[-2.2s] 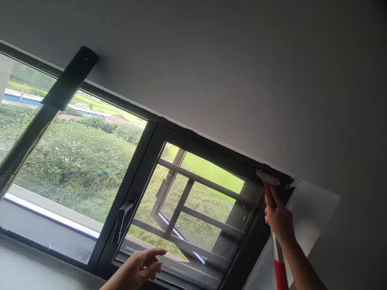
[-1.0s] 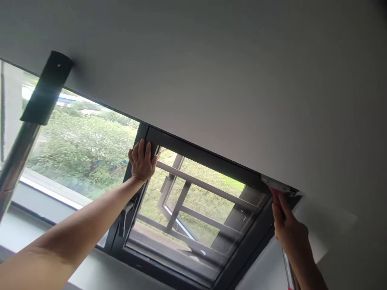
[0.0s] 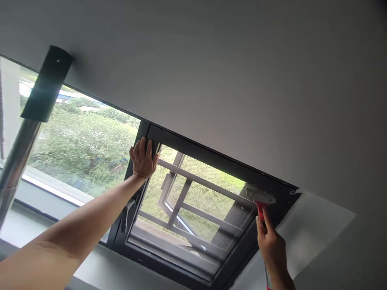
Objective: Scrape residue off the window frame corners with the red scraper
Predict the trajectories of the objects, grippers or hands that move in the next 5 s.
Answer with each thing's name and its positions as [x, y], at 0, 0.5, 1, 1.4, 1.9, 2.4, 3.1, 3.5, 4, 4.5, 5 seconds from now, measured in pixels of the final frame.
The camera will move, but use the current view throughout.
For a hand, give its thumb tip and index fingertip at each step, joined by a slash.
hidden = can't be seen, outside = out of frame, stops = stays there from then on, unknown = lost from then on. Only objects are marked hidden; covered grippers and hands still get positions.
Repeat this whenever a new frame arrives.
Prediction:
red long-handled scraper: [265, 254] [261, 250] [252, 242] [244, 239] [250, 242] [245, 242] [242, 224] [158, 276] outside outside [131, 272]
right hand: [259, 220]/[266, 210] [256, 214]/[262, 205] [250, 212]/[257, 201] [250, 212]/[257, 200] [253, 214]/[262, 204] [250, 213]/[255, 202] [236, 206]/[243, 200] [148, 288]/[149, 274] outside/[143, 287] [158, 257]/[153, 254] [265, 180]/[269, 176]

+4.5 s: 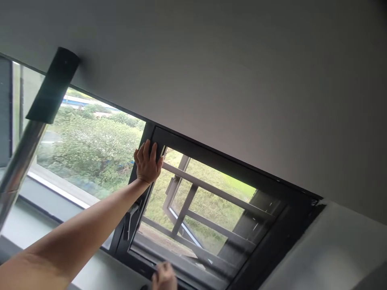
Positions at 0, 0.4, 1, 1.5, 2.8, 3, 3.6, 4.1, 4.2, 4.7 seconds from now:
right hand: [162, 268]/[157, 264] [281, 187]/[286, 182] [282, 184]/[285, 188] [281, 183]/[286, 181] [297, 193]/[291, 189] [290, 208]/[284, 212] [254, 219]/[257, 225] stops

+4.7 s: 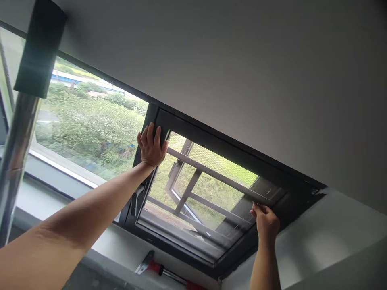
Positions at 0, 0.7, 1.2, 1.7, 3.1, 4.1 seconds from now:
red long-handled scraper: [170, 275] [170, 275] [170, 275] [170, 275] [174, 276] [254, 262]
right hand: [253, 202]/[254, 207] [253, 203]/[254, 207] [253, 203]/[253, 208] [254, 204]/[254, 208] [171, 280]/[169, 268] [240, 237]/[247, 227]

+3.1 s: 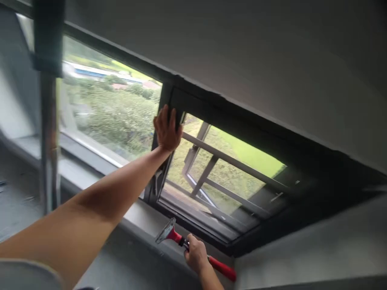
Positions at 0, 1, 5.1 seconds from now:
red long-handled scraper: [195, 251] [295, 268] [310, 283]
right hand: [192, 250]/[190, 240] [263, 227]/[270, 218] [265, 224]/[268, 215]

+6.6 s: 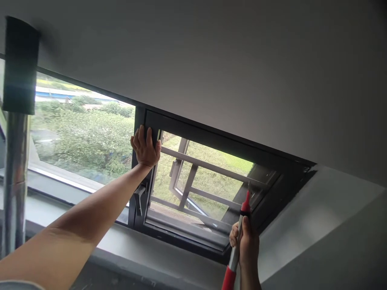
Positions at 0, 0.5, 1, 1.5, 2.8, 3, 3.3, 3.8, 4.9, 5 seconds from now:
red long-handled scraper: [238, 240] [235, 237] [279, 237] [286, 232] [291, 230] [294, 231] [294, 231] [290, 229] [300, 231] [299, 231]
right hand: [246, 218]/[238, 233] [238, 217]/[232, 213] [279, 215]/[288, 205] [286, 201]/[294, 192] [289, 200]/[300, 192] [289, 199]/[300, 192] [291, 199]/[301, 191] [290, 197]/[299, 189] [295, 200]/[302, 189] [295, 199]/[301, 189]

